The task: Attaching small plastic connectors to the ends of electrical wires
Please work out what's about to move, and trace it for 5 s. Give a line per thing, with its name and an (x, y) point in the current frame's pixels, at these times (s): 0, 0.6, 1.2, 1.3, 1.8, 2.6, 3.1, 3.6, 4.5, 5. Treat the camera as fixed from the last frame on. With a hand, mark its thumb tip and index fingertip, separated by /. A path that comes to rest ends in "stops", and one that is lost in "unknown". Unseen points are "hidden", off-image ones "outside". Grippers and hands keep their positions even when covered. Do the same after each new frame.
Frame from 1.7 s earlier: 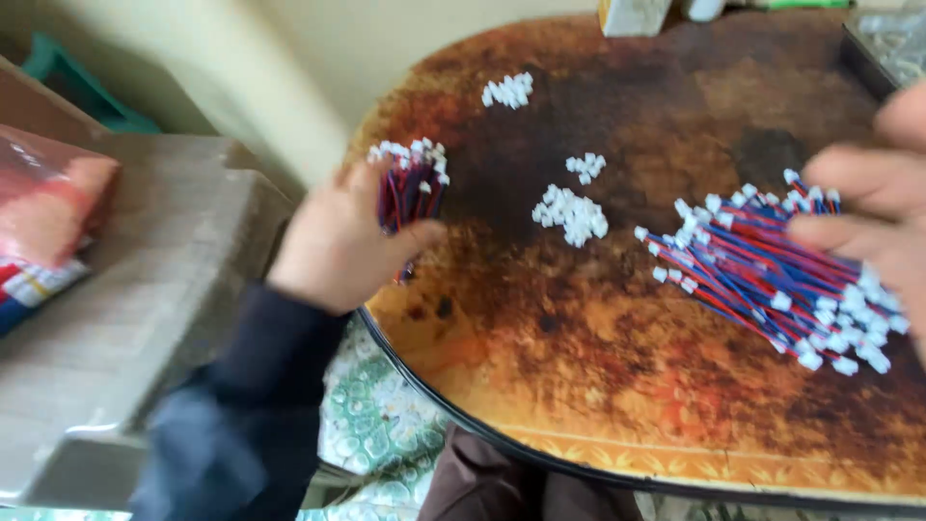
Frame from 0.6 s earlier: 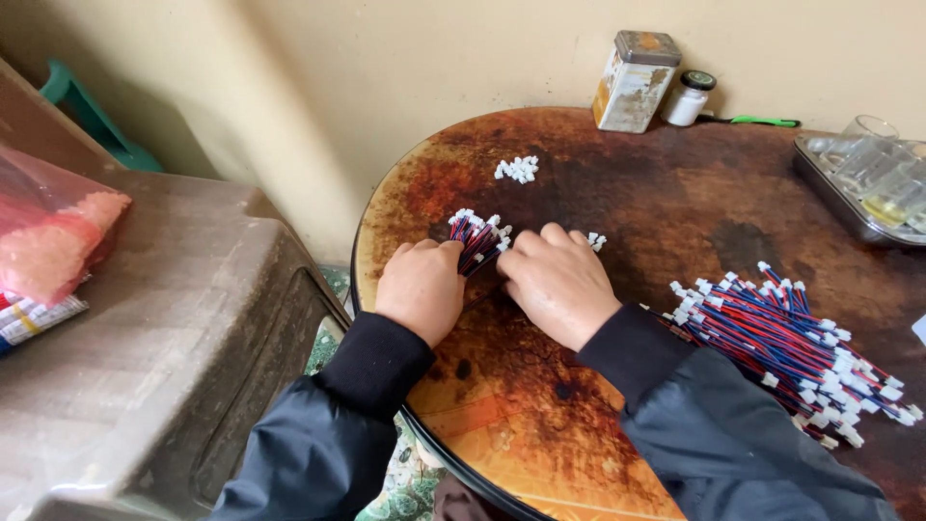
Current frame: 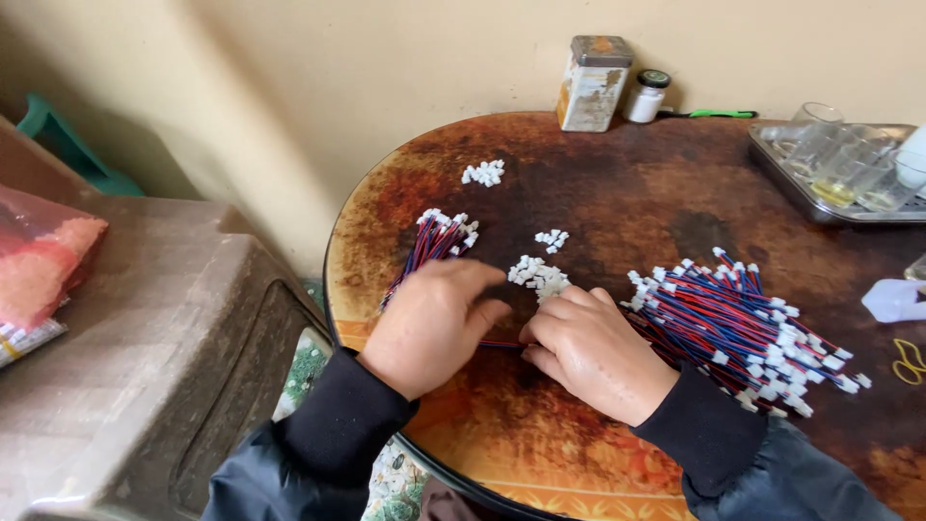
red and blue wire pair: (502, 344) (594, 323) (569, 268) (581, 273) (601, 319) (556, 312) (554, 309) (577, 336) (609, 305) (605, 308)
left hand: (494, 303)/(503, 279) (536, 318)/(533, 331) (511, 288)/(514, 303) (521, 293)/(522, 308) (552, 319)/(551, 327) (542, 312)/(540, 319) (539, 308)/(537, 312) (550, 292)/(550, 301) (556, 303)/(555, 296) (547, 299)/(545, 292)
right hand: (521, 354)/(536, 342) (658, 335)/(657, 328) (689, 381)/(691, 361) (697, 360)/(691, 349) (624, 296)/(617, 281) (575, 312)/(572, 324) (570, 307)/(560, 303) (579, 300)/(568, 313) (615, 275)/(608, 285) (613, 274)/(607, 289)

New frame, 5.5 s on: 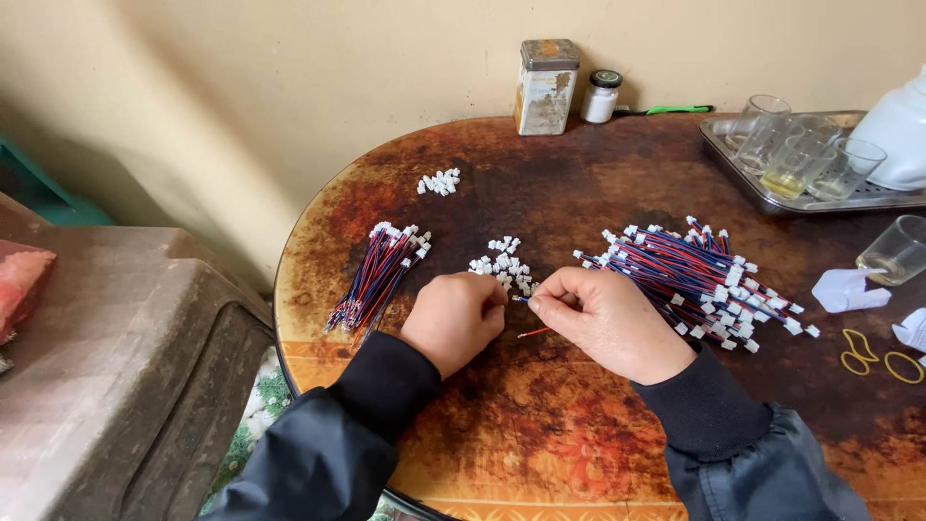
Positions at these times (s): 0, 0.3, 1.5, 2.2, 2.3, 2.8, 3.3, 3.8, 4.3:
small white plastic connector: hidden (501, 294) (512, 308) (502, 305) (503, 307) (506, 312) stops
left hand: (501, 312)/(501, 305) (494, 293)/(504, 289) (511, 305)/(513, 312) (493, 297)/(502, 298) (495, 304)/(505, 300) (498, 311)/(509, 304) stops
right hand: (539, 298)/(536, 314) (534, 306)/(533, 320) (527, 311)/(527, 322) stops

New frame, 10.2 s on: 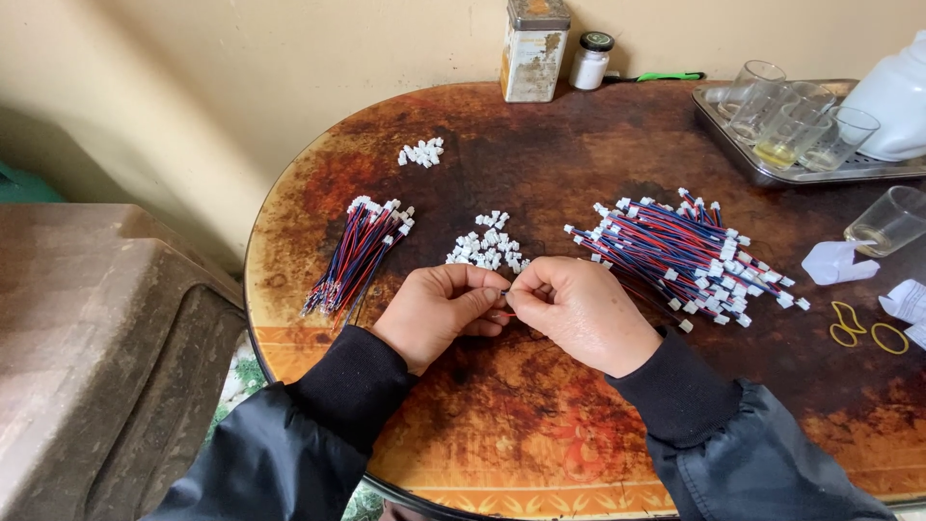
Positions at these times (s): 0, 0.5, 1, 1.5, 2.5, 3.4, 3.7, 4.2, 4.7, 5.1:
red and blue wire pair: (509, 313) (507, 304) (507, 304) (506, 301) (499, 279) (505, 283) (503, 285) (628, 259) hidden hidden
small white plastic connector: (501, 292) (500, 286) (499, 286) (500, 283) (487, 276) (493, 281) (496, 283) hidden hidden hidden
left hand: (499, 291)/(509, 289) (494, 283)/(503, 281) (496, 283)/(504, 281) (495, 281)/(503, 278) (484, 271)/(491, 269) (490, 278)/(498, 276) (494, 280)/(499, 275) (375, 253)/(367, 252) (377, 256)/(368, 271) (509, 283)/(496, 280)
right hand: (514, 297)/(516, 306) (516, 292)/(514, 301) (512, 290)/(512, 297) (516, 292)/(512, 300) (507, 287)/(503, 296) (518, 281)/(527, 297) (511, 276)/(519, 294) (637, 245)/(645, 247) (618, 227)/(620, 231) (534, 252)/(519, 253)

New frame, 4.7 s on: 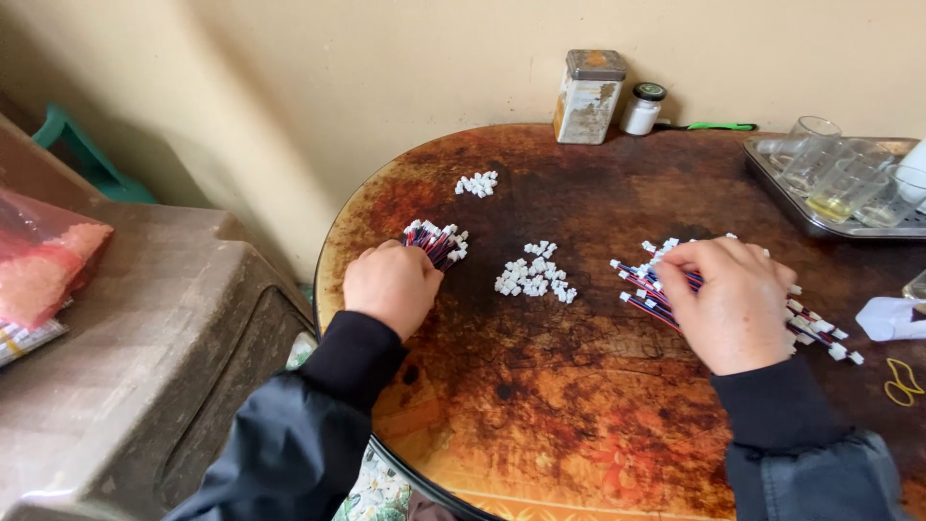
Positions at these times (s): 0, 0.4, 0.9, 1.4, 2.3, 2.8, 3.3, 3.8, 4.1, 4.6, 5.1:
red and blue wire pair: hidden hidden (571, 297) (585, 283) (563, 313) (565, 301) (564, 291) (560, 291) (561, 290) (562, 288) (559, 296)
left hand: (437, 273)/(427, 286) (562, 305)/(551, 302) (570, 303)/(574, 308) (532, 300)/(538, 306) (549, 311)/(554, 318) (553, 304)/(548, 306) (556, 292)/(552, 298) (548, 291)/(549, 298) (547, 286)/(549, 294) (545, 284)/(546, 293) (548, 291)/(553, 295)
right hand: (666, 265)/(669, 268) (587, 279)/(571, 279) (582, 286)/(571, 289) (639, 263)/(633, 285) (576, 312)/(569, 320) (585, 298)/(581, 315) (583, 294)/(578, 304) (578, 293)/(574, 303) (579, 293)/(576, 304) (578, 287)/(574, 298) (568, 296)/(564, 303)

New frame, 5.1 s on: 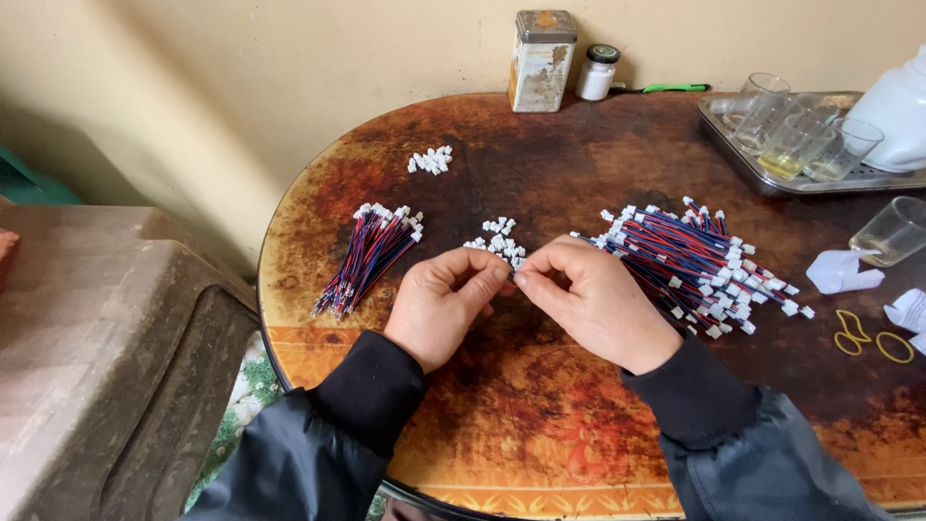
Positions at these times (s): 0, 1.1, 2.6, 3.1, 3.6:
red and blue wire pair: (514, 274) (553, 285) (526, 317) stops
left hand: (502, 270)/(508, 273) (486, 286)/(489, 275) (509, 291)/(508, 295) (506, 289)/(508, 295) (500, 289)/(507, 300)
right hand: (522, 273)/(519, 281) (558, 263)/(551, 272) (527, 291)/(526, 301) stops

